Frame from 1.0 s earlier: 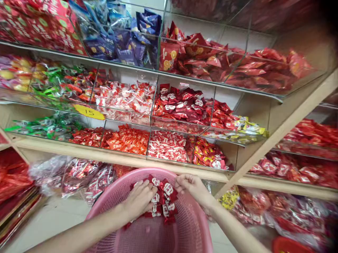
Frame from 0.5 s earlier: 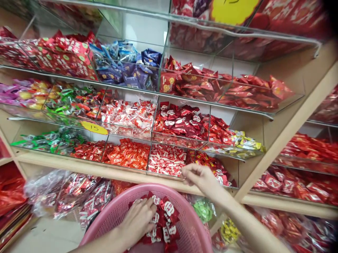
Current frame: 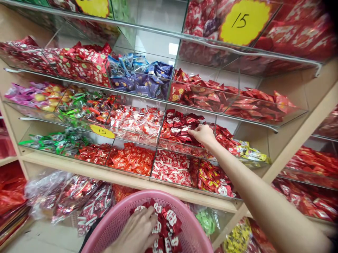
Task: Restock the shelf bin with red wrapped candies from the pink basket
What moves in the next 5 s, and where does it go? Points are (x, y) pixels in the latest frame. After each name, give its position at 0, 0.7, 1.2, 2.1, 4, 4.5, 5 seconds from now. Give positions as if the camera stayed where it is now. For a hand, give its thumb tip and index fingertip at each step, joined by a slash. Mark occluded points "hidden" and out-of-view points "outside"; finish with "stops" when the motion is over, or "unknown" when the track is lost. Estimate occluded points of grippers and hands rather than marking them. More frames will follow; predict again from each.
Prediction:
dark red wrapped candy: hidden (197, 126) (155, 209) (156, 209) hidden hidden hidden
left hand: (154, 236)/(159, 222) (151, 230)/(155, 222) (155, 219)/(162, 192) outside/(133, 231) unknown
right hand: (188, 131)/(193, 136) (204, 122)/(203, 126) (161, 200)/(166, 208) (160, 235)/(156, 229) (196, 133)/(195, 130) (200, 123)/(197, 126) (204, 126)/(200, 128)

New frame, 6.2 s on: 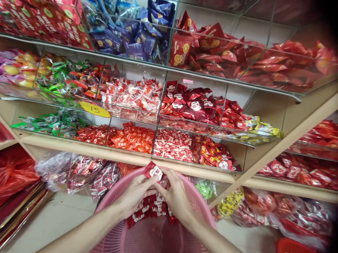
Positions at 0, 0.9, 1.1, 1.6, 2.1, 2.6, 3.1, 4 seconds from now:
dark red wrapped candy: (154, 172) (161, 178) (161, 178) (161, 179) (161, 179) (161, 179) hidden hidden
dark red wrapped candy: hidden hidden hidden hidden hidden (192, 131) (175, 171) (172, 180)
left hand: (158, 177)/(162, 175) (164, 172)/(157, 177) (161, 172)/(157, 175) (158, 170)/(157, 173) (156, 170)/(156, 176) (165, 161)/(166, 168) (172, 168)/(172, 168) (167, 182)/(163, 191)

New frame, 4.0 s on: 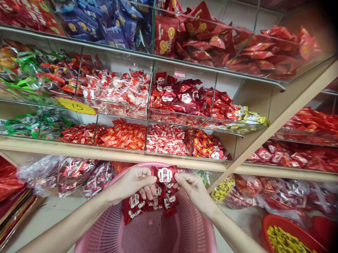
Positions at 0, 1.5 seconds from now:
dark red wrapped candy: (165, 175) (154, 176)
left hand: (159, 177)/(156, 186) (138, 180)/(141, 172)
right hand: (176, 175)/(174, 189) (172, 175)/(170, 180)

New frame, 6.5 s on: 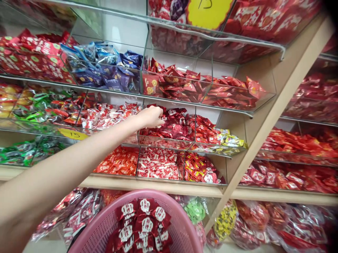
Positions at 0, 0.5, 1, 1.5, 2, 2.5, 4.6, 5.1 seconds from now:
pink plastic basket: (136, 233) (136, 233) (136, 233) (136, 233) (136, 233) (136, 233) (135, 234) (129, 228)
dark red wrapped candy: hidden hidden (152, 188) (137, 211) (126, 218) (130, 211) (109, 216) (109, 216)
left hand: (164, 122)/(159, 118) (165, 122)/(160, 114) (156, 191)/(164, 160) (148, 212)/(159, 186) (130, 222)/(141, 199) (133, 217)/(140, 197) (104, 214)/(109, 206) (119, 198)/(125, 191)

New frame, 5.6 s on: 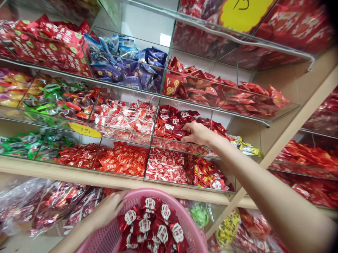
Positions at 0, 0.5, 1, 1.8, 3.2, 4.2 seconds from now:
dark red wrapped candy: (185, 131) (186, 125) (158, 193) (130, 214) stops
dark red wrapped candy: hidden hidden hidden hidden (186, 130) (170, 170)
left hand: (126, 199)/(132, 192) (126, 200)/(133, 192) (124, 205)/(130, 192) (118, 213)/(121, 198) stops
right hand: (183, 139)/(182, 132) (189, 131)/(189, 124) (155, 205)/(155, 197) (132, 217)/(126, 209) (184, 136)/(182, 124) (175, 163)/(167, 166)

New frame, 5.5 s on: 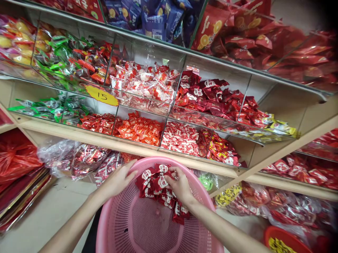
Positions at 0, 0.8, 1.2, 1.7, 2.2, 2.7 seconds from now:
right hand: (165, 175)/(168, 170) (165, 176)/(167, 178) (162, 185)/(163, 177) (177, 198)/(178, 191) (228, 105)/(226, 106) (216, 104)/(220, 99)

